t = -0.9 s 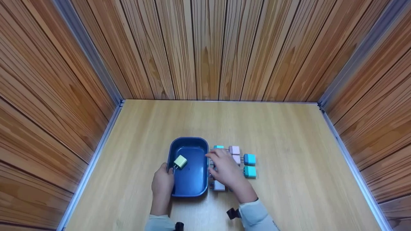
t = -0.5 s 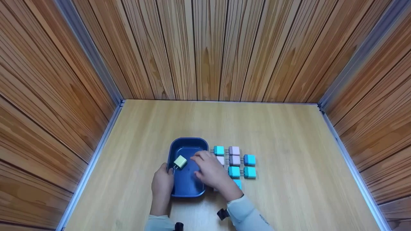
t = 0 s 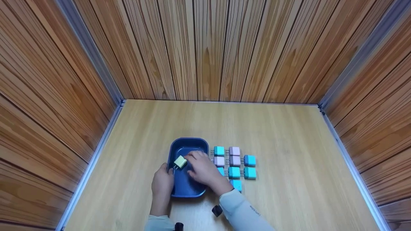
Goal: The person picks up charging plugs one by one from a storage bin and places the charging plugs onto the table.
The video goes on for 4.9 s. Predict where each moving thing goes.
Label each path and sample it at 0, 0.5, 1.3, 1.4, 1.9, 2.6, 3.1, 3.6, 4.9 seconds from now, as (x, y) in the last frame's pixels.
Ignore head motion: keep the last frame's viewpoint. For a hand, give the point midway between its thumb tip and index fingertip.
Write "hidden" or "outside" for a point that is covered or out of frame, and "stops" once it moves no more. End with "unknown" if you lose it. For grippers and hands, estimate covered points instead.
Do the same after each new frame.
pale yellow charging plug: (180, 162) (180, 163) (178, 164) (178, 164) (179, 164) (182, 165) (185, 165) (190, 165) (203, 165)
right hand: (189, 163) (185, 164) (180, 163) (180, 162) (181, 163) (183, 166) (185, 165) (189, 166) (201, 165)

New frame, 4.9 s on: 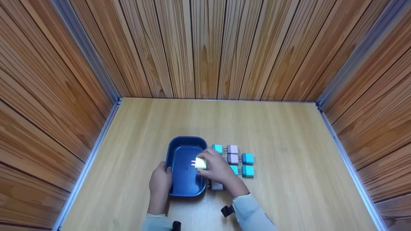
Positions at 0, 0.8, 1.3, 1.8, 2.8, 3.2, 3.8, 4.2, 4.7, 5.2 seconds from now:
pale yellow charging plug: (201, 164) (214, 165) (221, 165) (226, 166) (238, 172) (243, 174) (246, 177) (249, 180) (249, 182) (249, 183)
right hand: (199, 164) (212, 164) (219, 164) (225, 165) (237, 171) (241, 173) (246, 177) (248, 180) (249, 182) (248, 184)

